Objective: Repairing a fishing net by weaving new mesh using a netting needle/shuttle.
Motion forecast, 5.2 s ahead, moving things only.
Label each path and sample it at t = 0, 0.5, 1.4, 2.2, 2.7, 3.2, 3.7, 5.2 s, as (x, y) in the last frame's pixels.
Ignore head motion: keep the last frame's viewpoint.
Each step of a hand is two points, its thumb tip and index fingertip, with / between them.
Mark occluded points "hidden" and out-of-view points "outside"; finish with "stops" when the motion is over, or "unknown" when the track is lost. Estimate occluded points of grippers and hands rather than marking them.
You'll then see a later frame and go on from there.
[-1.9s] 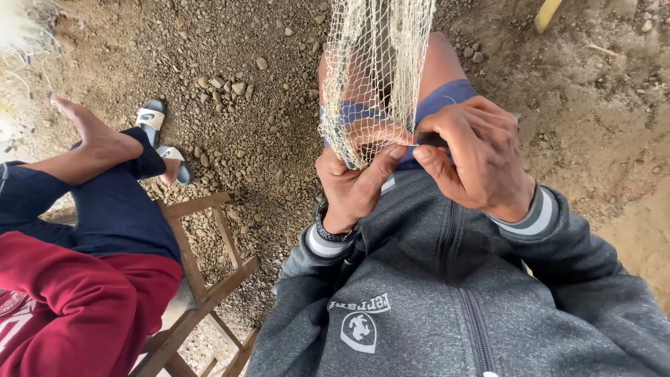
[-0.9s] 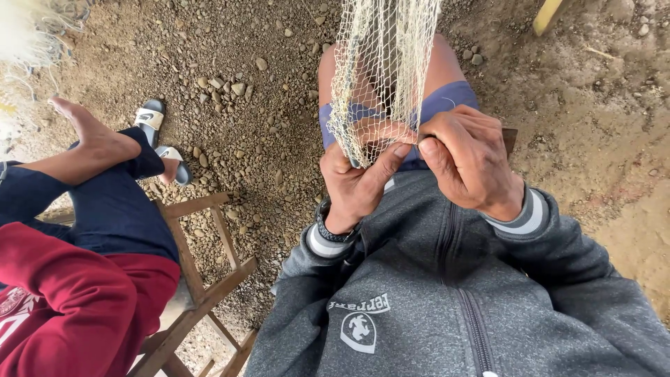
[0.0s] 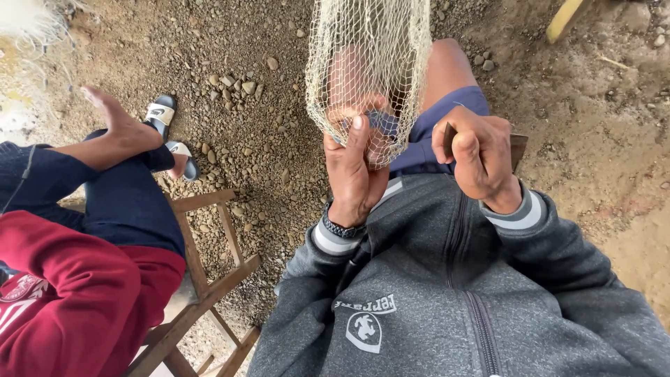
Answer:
white fishing net: (368, 75) (369, 77) (390, 84) (385, 79) (403, 73) (412, 77) (370, 70) (375, 62)
small dark-handled knife: (449, 139) (445, 137) (432, 137) (454, 165) (454, 140) (465, 140) (518, 125) hidden
left hand: (364, 109)/(343, 130) (362, 116)/(344, 125) (390, 153)/(388, 145) (396, 133)/(407, 129) (385, 134)/(382, 121) (375, 121)/(358, 140) (346, 121)/(351, 95) (331, 94)/(353, 70)
right hand: (468, 131)/(437, 158) (452, 141)/(429, 142) (431, 141)/(425, 142) (476, 147)/(446, 190) (436, 123)/(439, 122) (450, 125)/(459, 122) (568, 76)/(523, 66) (455, 155)/(456, 142)

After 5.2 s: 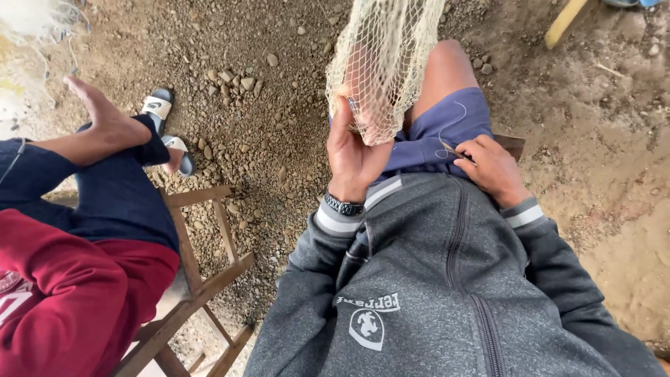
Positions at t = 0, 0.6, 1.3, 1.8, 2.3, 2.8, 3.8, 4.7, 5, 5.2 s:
white fishing net: (383, 68) (409, 69) (414, 66) (400, 68) (371, 75) (373, 78) (381, 77) (382, 82) stops
wooden netting needle: (461, 156) (462, 139) (465, 104) (474, 87) (426, 123) (419, 129) (544, 204) hidden hidden hidden
left hand: (339, 98)/(360, 75) (375, 103)/(394, 91) (375, 105)/(387, 95) (382, 118)/(387, 110) (381, 138)/(383, 140) (380, 137)/(380, 137) (376, 140)/(379, 128) (365, 134)/(365, 106) (361, 127)/(368, 119) (364, 130)/(371, 122)
right hand: (456, 162)/(457, 149) (471, 104)/(433, 76) (450, 110)/(453, 105) (473, 102)/(449, 106) (421, 122)/(417, 108) (414, 127)/(419, 120) (569, 226)/(566, 210) unknown

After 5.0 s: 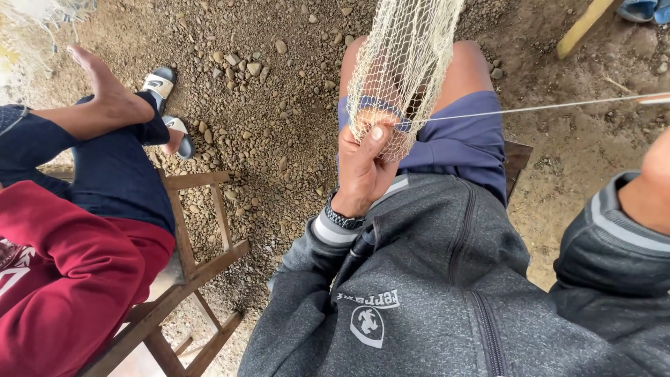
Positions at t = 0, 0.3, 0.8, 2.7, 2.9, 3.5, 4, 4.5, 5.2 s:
white fishing net: (403, 75) (404, 77) (398, 75) (404, 70) (406, 72) (414, 72) (416, 68) (425, 75) (440, 76)
wooden netting needle: hidden hidden hidden (527, 88) (513, 97) (460, 148) (458, 193) (456, 227) (495, 119)
left hand: (380, 119)/(388, 111) (383, 122)/(390, 114) (393, 129)/(385, 106) (409, 138)/(410, 134) (412, 139)/(411, 135) (416, 147)/(414, 142) (425, 133)/(423, 132) (428, 136)/(426, 136) (423, 136)/(421, 134)

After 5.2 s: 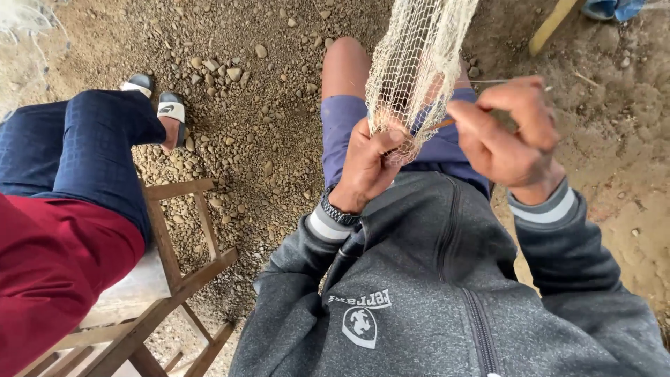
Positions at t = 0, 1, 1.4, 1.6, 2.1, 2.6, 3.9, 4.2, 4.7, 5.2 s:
white fishing net: (417, 75) (395, 68) (392, 66) (394, 69) (398, 70) (408, 75) (401, 64) (400, 62) (397, 73) (397, 73)
wooden netting needle: (471, 115) (421, 112) (493, 159) (437, 197) (354, 202) (469, 116) (425, 200) (387, 218) (438, 138) (430, 128)
left hand: (403, 135)/(401, 133) (398, 142)/(394, 138) (402, 120)/(395, 132) (403, 125)/(398, 126) (406, 119)/(381, 107) (401, 135)/(398, 135) (406, 124)/(394, 135) (410, 138)/(405, 128) (392, 123)/(400, 140) (392, 121)/(405, 122)
right hand: (465, 107)/(458, 106) (403, 170)/(391, 163) (483, 167)/(482, 135) (437, 187)/(425, 172) (344, 222)/(361, 175) (457, 106)/(453, 111) (434, 194)/(417, 182) (397, 221)/(372, 188) (447, 135)/(442, 130) (445, 125)/(439, 124)

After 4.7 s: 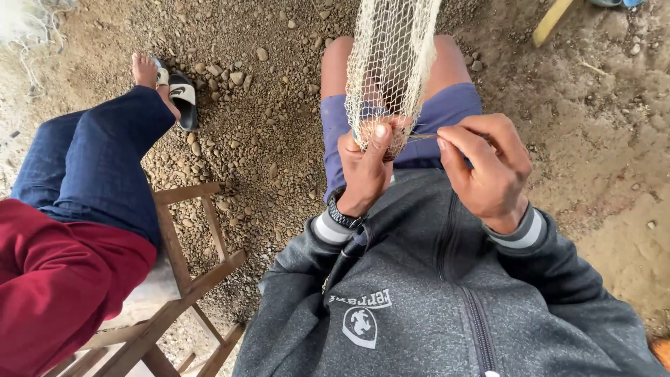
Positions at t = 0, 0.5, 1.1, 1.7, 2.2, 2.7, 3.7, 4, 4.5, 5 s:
white fishing net: (390, 73) (390, 73) (397, 68) (399, 59) (396, 66) (391, 63) (397, 61) (403, 64) (399, 67) (399, 68)
wooden netting needle: (434, 136) (426, 127) (420, 126) (387, 206) (447, 166) (449, 214) (395, 219) (379, 221) (429, 122) (423, 125)
left hand: (387, 123)/(396, 140) (387, 121)/(400, 121) (385, 119)/(401, 128) (397, 131)/(402, 145) (388, 131)/(409, 132) (402, 119)/(406, 127) (413, 121)/(414, 129) (418, 121)/(415, 136) (387, 122)/(393, 147) (386, 122)/(394, 135)
right hand: (443, 134)/(438, 128) (441, 123)/(435, 123) (432, 124)/(424, 121) (383, 210)/(369, 211) (448, 166)/(423, 154) (426, 211)/(410, 204) (424, 209)/(415, 208) (382, 225)/(368, 187) (452, 119)/(433, 117) (441, 118)/(424, 117)

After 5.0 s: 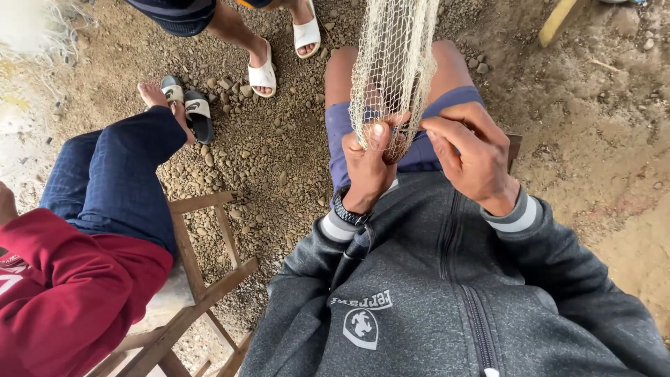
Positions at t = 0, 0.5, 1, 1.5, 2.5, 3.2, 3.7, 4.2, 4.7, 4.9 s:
white fishing net: (393, 75) (400, 76) (403, 75) (387, 70) (393, 62) (389, 64) (378, 60) (387, 71) (411, 78) (415, 80)
small dark-handled knife: hidden hidden hidden hidden hidden hidden hidden (543, 161) (450, 141) (450, 138)
wooden netting needle: (417, 129) (410, 131) (400, 240) (458, 175) hidden (502, 156) hidden hidden hidden hidden
left hand: (383, 127)/(391, 140) (393, 124)/(404, 134) (397, 133)/(399, 153) (402, 130)/(382, 160) (415, 120)/(414, 129) (390, 129)/(400, 131) (390, 115)/(391, 126) (402, 132)/(396, 146) (425, 148)/(424, 144) (428, 151)/(426, 146)
right hand: (434, 122)/(418, 122) (422, 135)/(418, 118) (388, 255)/(378, 266) (453, 178)/(436, 156) (431, 213)/(414, 208) (548, 140)/(526, 142) (491, 179)/(493, 177) (544, 151)/(537, 149) (435, 165)/(453, 137) (440, 145)/(447, 140)

